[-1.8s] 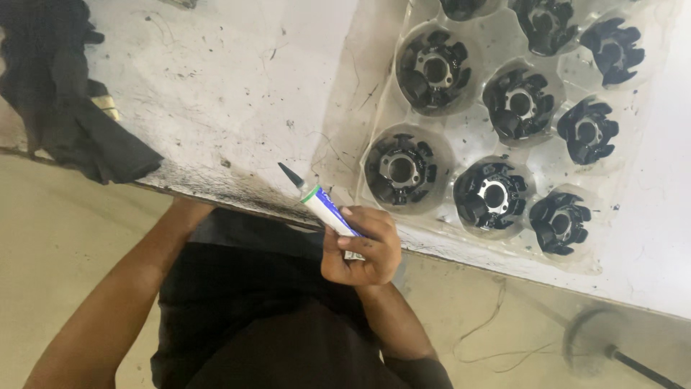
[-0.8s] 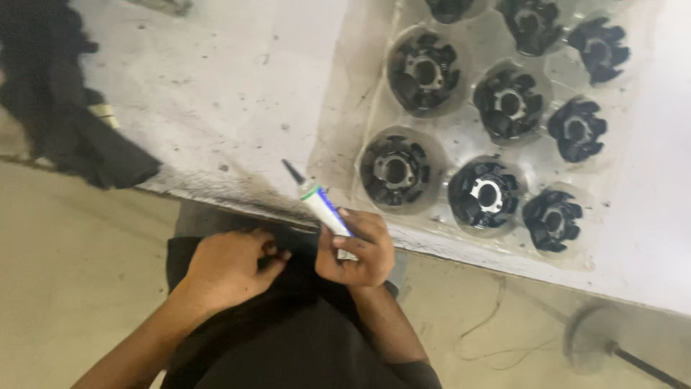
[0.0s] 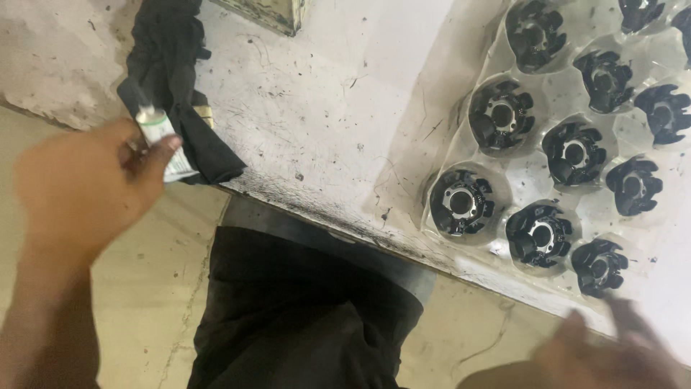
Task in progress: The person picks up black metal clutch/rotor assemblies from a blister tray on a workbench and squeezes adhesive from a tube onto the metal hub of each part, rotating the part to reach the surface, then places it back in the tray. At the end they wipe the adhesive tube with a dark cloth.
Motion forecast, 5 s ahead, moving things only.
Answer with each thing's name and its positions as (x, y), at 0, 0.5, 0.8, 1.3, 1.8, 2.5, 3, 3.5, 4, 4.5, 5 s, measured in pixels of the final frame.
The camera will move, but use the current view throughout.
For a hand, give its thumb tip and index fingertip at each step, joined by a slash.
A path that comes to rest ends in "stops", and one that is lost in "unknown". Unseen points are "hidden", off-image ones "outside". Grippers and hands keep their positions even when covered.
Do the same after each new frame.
white adhesive tube with black nozzle: (164, 143) (167, 140) (167, 140) (167, 140) (167, 140) (167, 140) (167, 140) (167, 140) (167, 140) (167, 140) (202, 123)
clear blister tray of black rotors: (572, 135) (572, 135) (572, 135) (561, 155) (551, 179) (679, 303) (654, 317) outside stops
left hand: (171, 148)/(140, 159) (374, 283)/(365, 271) (476, 314)/(478, 295) (468, 267)/(479, 281) (449, 222)/(447, 247) (666, 227)/(635, 250) unknown
right hand: (592, 321)/(630, 329) outside outside outside outside outside outside outside outside/(587, 279) (223, 133)/(229, 116) (197, 134)/(217, 130)

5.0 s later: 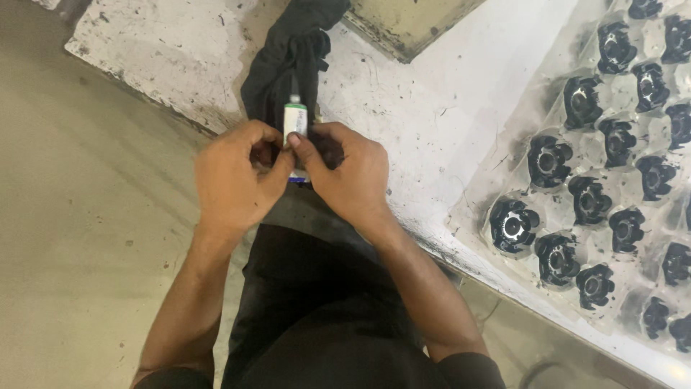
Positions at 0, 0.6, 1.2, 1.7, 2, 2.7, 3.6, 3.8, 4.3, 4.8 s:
white adhesive tube with black nozzle: (296, 132) (340, 167) (314, 188) (326, 184) (342, 185) (370, 199) (376, 223) (373, 232) (368, 236) (365, 242)
dark cloth: (285, 76) (291, 94) (288, 148) (295, 148) (307, 149) (335, 165) (353, 203) (346, 198) stops
left hand: (287, 147)/(278, 147) (249, 111)/(257, 91) (254, 129)/(263, 111) (294, 155)/(288, 130) (316, 158)/(306, 134) (344, 179)/(347, 172) (363, 231)/(367, 223) (363, 206)/(347, 185) (362, 203)/(353, 183) (359, 208)/(345, 181)
right hand: (295, 142)/(307, 139) (325, 174)/(333, 175) (297, 204)/(310, 189) (308, 195)/(320, 188) (328, 197)/(333, 182) (382, 208)/(377, 180) (385, 218)/(386, 199) (376, 256)/(372, 237) (359, 256)/(355, 258) (370, 250)/(360, 261)

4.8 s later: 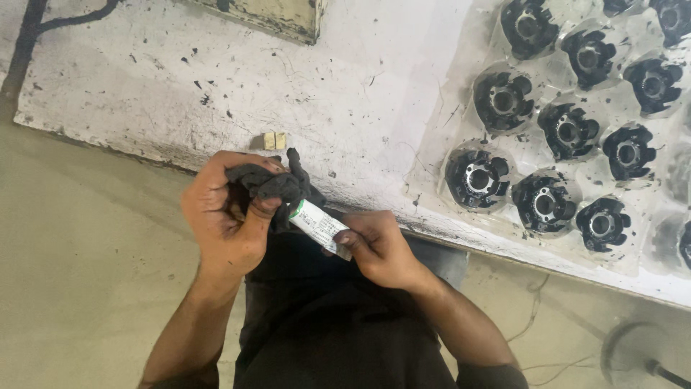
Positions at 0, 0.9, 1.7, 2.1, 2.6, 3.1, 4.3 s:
white adhesive tube with black nozzle: (317, 226) (321, 219) (321, 220) (301, 222) (291, 220) (289, 222) (296, 205)
dark cloth: (270, 190) (281, 184) (278, 184) (262, 189) (256, 185) (256, 185) (254, 153)
left hand: (280, 191)/(267, 170) (288, 181)/(280, 164) (285, 184)/(274, 166) (266, 188)/(253, 176) (258, 180)/(240, 169) (248, 180)/(234, 172) (234, 130)/(231, 117)
right hand: (337, 234)/(331, 246) (326, 242)/(326, 249) (330, 246)/(331, 244) (314, 248)/(308, 244) (315, 236)/(304, 236) (308, 258)/(305, 248) (349, 270)/(352, 230)

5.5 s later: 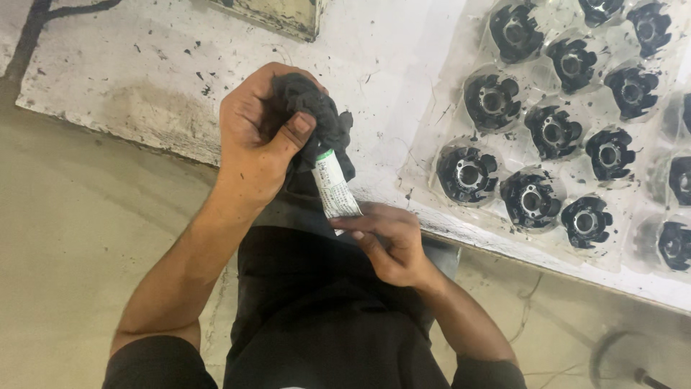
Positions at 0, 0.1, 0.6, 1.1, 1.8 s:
white adhesive tube with black nozzle: (334, 186) (341, 190) (350, 206) (353, 202) (360, 203)
dark cloth: (313, 121) (319, 123) (330, 132) (333, 132) (335, 149)
left hand: (321, 115)/(318, 102) (328, 117)/(323, 107) (336, 118)/(339, 110) (340, 119)/(342, 108) (361, 155)/(350, 140)
right hand: (359, 231)/(343, 228) (364, 231)/(351, 234) (363, 260)/(358, 260) (370, 242)/(367, 242) (364, 222)/(390, 217)

